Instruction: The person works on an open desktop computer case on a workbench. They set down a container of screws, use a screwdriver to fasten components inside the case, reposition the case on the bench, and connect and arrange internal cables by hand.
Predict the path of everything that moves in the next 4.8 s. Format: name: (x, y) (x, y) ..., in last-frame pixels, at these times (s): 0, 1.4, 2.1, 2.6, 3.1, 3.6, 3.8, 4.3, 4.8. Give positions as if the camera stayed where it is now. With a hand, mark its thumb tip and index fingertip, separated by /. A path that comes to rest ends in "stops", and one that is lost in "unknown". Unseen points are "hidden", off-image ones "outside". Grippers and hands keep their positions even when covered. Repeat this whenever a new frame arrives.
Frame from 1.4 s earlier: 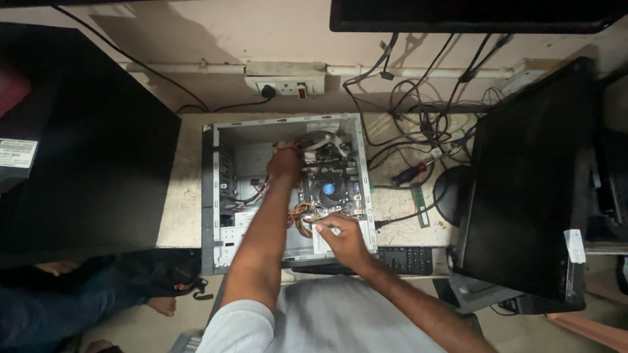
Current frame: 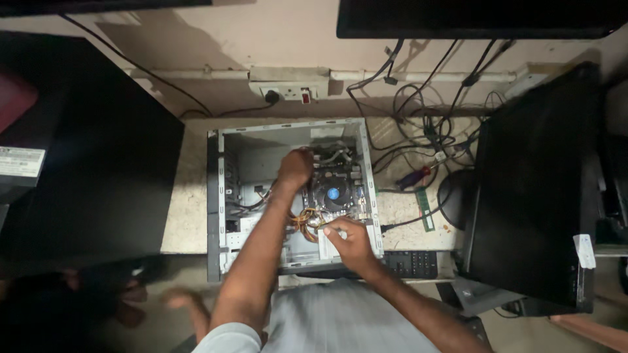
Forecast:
bunch of red, black and orange internal cables: (299, 204) (277, 190) (284, 189) stops
left hand: (314, 155)/(309, 154) (312, 174)/(301, 160) (321, 188)/(313, 172) (319, 177)/(310, 159) (320, 176)/(315, 165) (321, 172)/(311, 163) (323, 173)/(310, 160) (318, 170)/(306, 154) (322, 172)/(311, 156)
right hand: (327, 230)/(327, 232) (300, 147)/(293, 126) (296, 148)/(298, 146) (290, 146)/(295, 145) (285, 145)/(296, 143) (282, 142)/(285, 141) (283, 143)/(284, 142) (275, 141)/(277, 139) (283, 144)/(284, 134)

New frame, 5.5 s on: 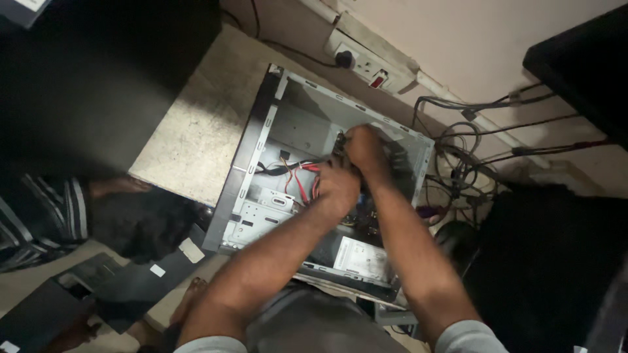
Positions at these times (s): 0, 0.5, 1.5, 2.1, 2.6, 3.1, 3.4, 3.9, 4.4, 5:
bunch of red, black and orange internal cables: (311, 172) (307, 173) (317, 195) (308, 183) (322, 172) (305, 190) (321, 180) (312, 188) (312, 186) (313, 183)
left hand: (350, 184)/(350, 166) (348, 185)/(346, 164) (331, 160)/(325, 151) (290, 147)/(292, 136) (328, 208)/(339, 198) (292, 205)/(291, 183) (311, 196)/(315, 184) (274, 194)/(270, 190) (296, 203)/(278, 200) (291, 202)/(287, 190)
right hand: (343, 136)/(339, 129) (339, 129)/(340, 127) (353, 194)/(354, 182) (335, 225)/(337, 213) (314, 221)/(319, 193) (312, 176)/(311, 183) (312, 198)/(311, 190) (338, 229)/(337, 224) (343, 245)/(346, 231) (376, 261)/(378, 243)

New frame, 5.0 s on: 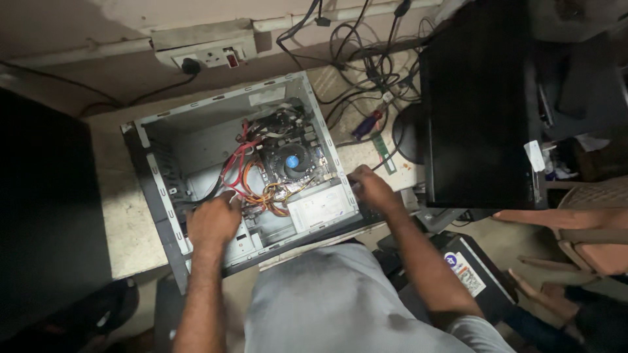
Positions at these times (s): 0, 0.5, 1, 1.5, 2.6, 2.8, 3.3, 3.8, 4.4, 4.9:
open desktop computer case: (243, 176) (246, 174) (250, 165) (250, 160) (242, 170) (240, 170) (245, 172) (246, 173) stops
black power cord with plug: (381, 164) (390, 158) (384, 182) (377, 189) (374, 182) (373, 184) (370, 181) stops
left hand: (237, 200)/(233, 193) (238, 200)/(226, 190) (229, 202)/(223, 195) (226, 205)/(219, 198) (231, 202)/(224, 194) (233, 200)/(224, 194) (234, 200)/(225, 193) (239, 197)/(229, 195) (147, 208)/(154, 207) (168, 208)/(188, 210)
right hand: (354, 189)/(344, 175) (370, 178)/(367, 164) (355, 199)/(353, 191) (349, 211)/(347, 206) (348, 210)/(351, 204) (345, 210)/(344, 204) (344, 208)/(337, 203) (346, 205)/(334, 201) (324, 142)/(329, 124) (312, 152)/(317, 131)

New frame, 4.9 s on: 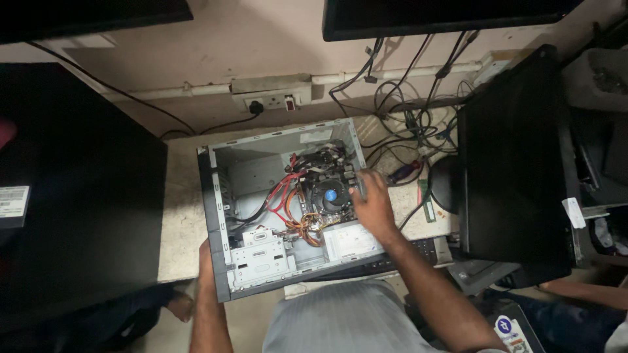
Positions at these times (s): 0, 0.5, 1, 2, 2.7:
open desktop computer case: (290, 207) (289, 208) (279, 199) (294, 207) (293, 206)
left hand: (218, 226)/(233, 231) (205, 226)/(225, 224) (262, 197)/(234, 180) (283, 228)/(268, 218) (283, 225)/(269, 215)
right hand: (352, 191)/(358, 172) (349, 195)/(353, 181) (343, 207)/(347, 199) (341, 221)/(345, 220) (340, 223)/(342, 219)

